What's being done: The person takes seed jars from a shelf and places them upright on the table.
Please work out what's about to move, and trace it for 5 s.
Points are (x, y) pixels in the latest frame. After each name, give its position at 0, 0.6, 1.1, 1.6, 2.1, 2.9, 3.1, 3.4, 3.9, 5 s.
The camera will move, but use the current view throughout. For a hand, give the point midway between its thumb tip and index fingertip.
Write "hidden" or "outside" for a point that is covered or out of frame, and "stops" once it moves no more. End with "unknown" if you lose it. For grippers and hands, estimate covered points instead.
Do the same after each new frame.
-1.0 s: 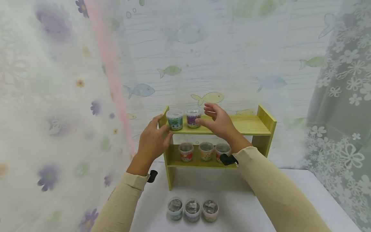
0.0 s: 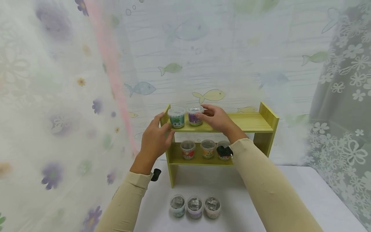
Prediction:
purple-label seed jar: (195, 116) (198, 116) (198, 116) (198, 116) (202, 119) (208, 122) (209, 122) (210, 125) (215, 135) (230, 166)
right hand: (197, 110) (199, 110) (197, 111) (197, 111) (201, 115) (207, 118) (208, 119) (208, 123) (214, 134) (229, 165)

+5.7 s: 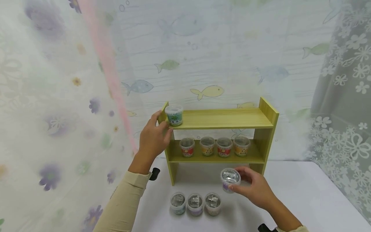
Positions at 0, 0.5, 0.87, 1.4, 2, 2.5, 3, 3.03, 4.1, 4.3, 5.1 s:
purple-label seed jar: (230, 180) (232, 190) (233, 199) (233, 204) stops
right hand: (229, 178) (230, 189) (232, 197) (231, 203) (231, 204) (231, 203) (230, 194) (230, 193) (221, 166) (218, 162) (203, 143)

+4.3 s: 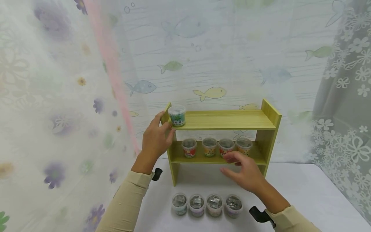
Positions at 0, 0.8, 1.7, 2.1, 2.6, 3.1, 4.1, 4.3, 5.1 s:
green-label seed jar: (177, 116) (177, 116) (177, 116) (177, 116) (178, 116) (179, 117) (192, 117) (195, 117) (211, 120)
right hand: (220, 163) (205, 144) (185, 116) (178, 110) (176, 110) (178, 110) (192, 111) (194, 112) (212, 115)

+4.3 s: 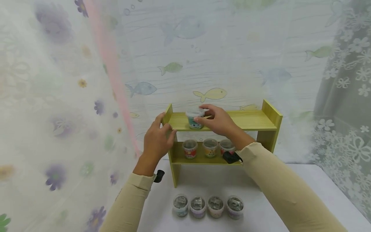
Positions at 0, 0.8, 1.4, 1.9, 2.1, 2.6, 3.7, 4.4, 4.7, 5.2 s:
green-label seed jar: (195, 119) (212, 121) (237, 127) (251, 155) (253, 165) (256, 180) (255, 204) stops
left hand: (171, 130) (172, 130) (171, 130) (171, 129) (172, 130) (172, 130) (172, 130) (175, 125) (178, 128) (179, 128)
right hand: (194, 113) (212, 116) (237, 123) (251, 152) (254, 162) (256, 176) (254, 201) (256, 204) stops

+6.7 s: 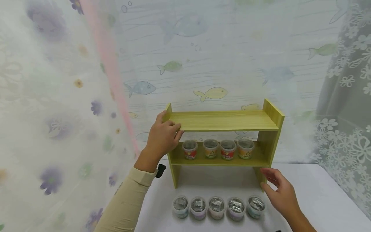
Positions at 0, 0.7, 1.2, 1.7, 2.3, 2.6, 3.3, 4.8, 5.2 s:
yellow-label seed jar: (245, 149) (245, 149) (245, 149) (246, 149) (246, 149) (246, 151) (247, 156) (207, 195) (193, 208)
right hand: (261, 175) (254, 158) (249, 148) (245, 140) (245, 143) (244, 145) (245, 153) (204, 194) (190, 207)

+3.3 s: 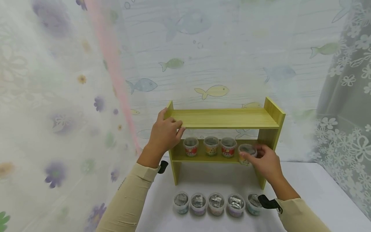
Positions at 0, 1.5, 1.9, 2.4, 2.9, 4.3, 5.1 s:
yellow-label seed jar: (247, 154) (208, 191) (194, 203) (181, 218) stops
right hand: (245, 150) (205, 190) (190, 202) (178, 217) (176, 219) (179, 215) (191, 192)

